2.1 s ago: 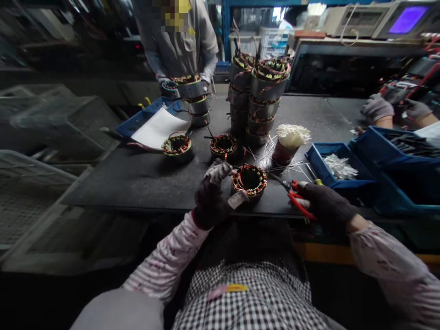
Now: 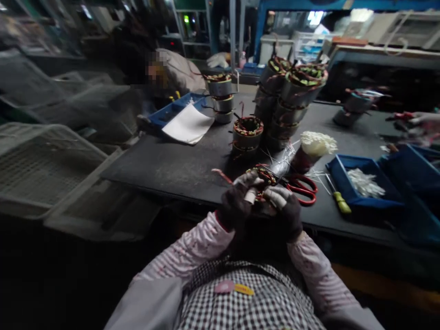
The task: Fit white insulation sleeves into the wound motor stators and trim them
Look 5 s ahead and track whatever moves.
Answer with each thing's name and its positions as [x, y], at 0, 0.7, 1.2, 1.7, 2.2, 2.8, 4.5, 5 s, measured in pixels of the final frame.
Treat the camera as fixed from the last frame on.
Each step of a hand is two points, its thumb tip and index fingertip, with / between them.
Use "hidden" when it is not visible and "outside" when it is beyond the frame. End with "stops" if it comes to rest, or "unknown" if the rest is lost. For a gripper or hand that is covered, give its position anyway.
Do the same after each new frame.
copper-wound motor stator: [261, 183] [282, 179] [276, 181] [274, 184] [271, 184] [268, 179] stops
white insulation sleeve: hidden hidden [335, 153] [280, 213] [271, 195] [272, 189] [273, 182] [271, 171]
left hand: [251, 188]/[259, 177] [273, 197]/[266, 191] [268, 196]/[270, 192] [265, 196]/[266, 180] [265, 192]/[265, 182] [267, 194]/[269, 191] [251, 200]/[257, 194] [257, 198]/[265, 195]
right hand: [265, 200]/[263, 192] [327, 152]/[332, 146] [339, 147]/[341, 153] [292, 242]/[292, 235] [275, 214]/[270, 206] [271, 195]/[269, 193] [266, 191]/[278, 181] [317, 162]/[321, 160]

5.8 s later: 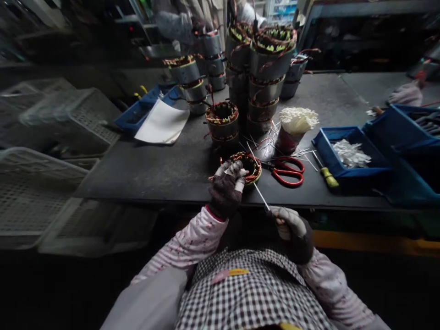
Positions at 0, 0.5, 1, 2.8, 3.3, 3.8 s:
copper-wound motor stator: [245, 171] [242, 170] [241, 170] hidden hidden [256, 164]
white insulation sleeve: [262, 197] [251, 181] [249, 180] hidden hidden hidden
left hand: [242, 175]/[243, 168] [246, 179]/[248, 178] [247, 179]/[249, 178] unknown
right hand: [274, 218]/[268, 212] [254, 188]/[253, 187] [251, 184]/[249, 182] unknown

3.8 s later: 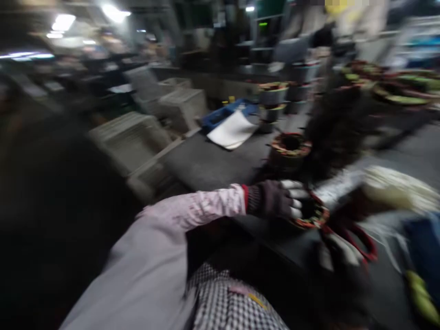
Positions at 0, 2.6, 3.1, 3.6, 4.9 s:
copper-wound motor stator: [308, 213] [303, 211] [300, 211] stops
white insulation sleeve: hidden [311, 275] [313, 276] [302, 267] [307, 256]
left hand: [293, 216]/[297, 224] [296, 218]/[303, 206] [294, 212]/[296, 205] [294, 214]/[297, 206] [293, 218]/[302, 213]
right hand: [305, 238]/[311, 226] [298, 258]/[296, 245] [298, 242]/[296, 235] [301, 235]/[295, 230] [302, 235]/[300, 226]

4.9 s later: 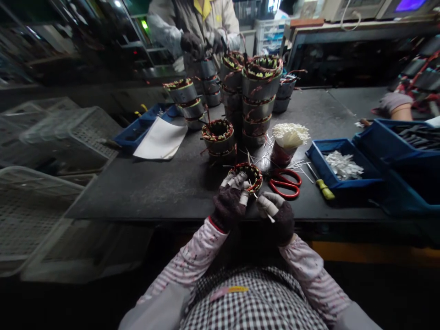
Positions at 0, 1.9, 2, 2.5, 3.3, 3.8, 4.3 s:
copper-wound motor stator: [245, 181] [241, 172] [241, 171] [242, 173] [243, 177] [242, 180] [246, 180]
right hand: [255, 196]/[253, 191] [247, 183]/[247, 181] [247, 183]/[247, 182] unknown

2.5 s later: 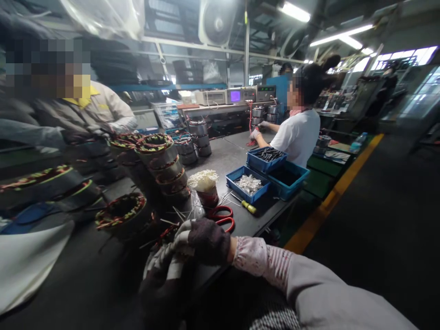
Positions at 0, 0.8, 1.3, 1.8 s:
copper-wound motor stator: [170, 245] [171, 250] [174, 253] [181, 248]
red-handled scissors: [221, 218] [221, 218] [221, 218] [215, 226]

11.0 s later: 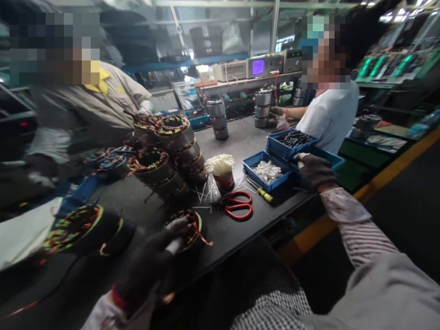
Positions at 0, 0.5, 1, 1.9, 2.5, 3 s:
copper-wound motor stator: [184, 231] [179, 236] [173, 244] [186, 233] [183, 235] [184, 237]
white insulation sleeve: hidden hidden hidden [225, 197] [199, 221] hidden
right hand: [297, 164]/[291, 161] [223, 222]/[215, 213] [225, 195]/[225, 192] [225, 205]/[226, 202] [204, 203]/[206, 202] unknown

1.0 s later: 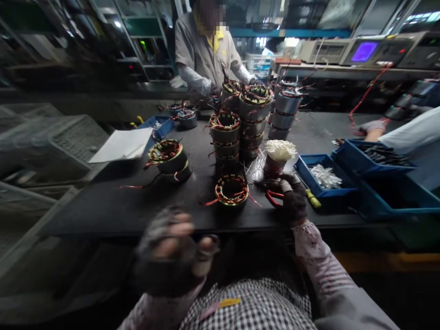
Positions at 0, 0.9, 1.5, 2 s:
white insulation sleeve: hidden [278, 179] [249, 187] hidden
left hand: [228, 224]/[224, 210] [244, 204]/[238, 197] [241, 203]/[240, 198] [232, 199]/[233, 194]
right hand: [279, 177]/[277, 175] [276, 185]/[274, 184] [262, 174]/[260, 175] unknown

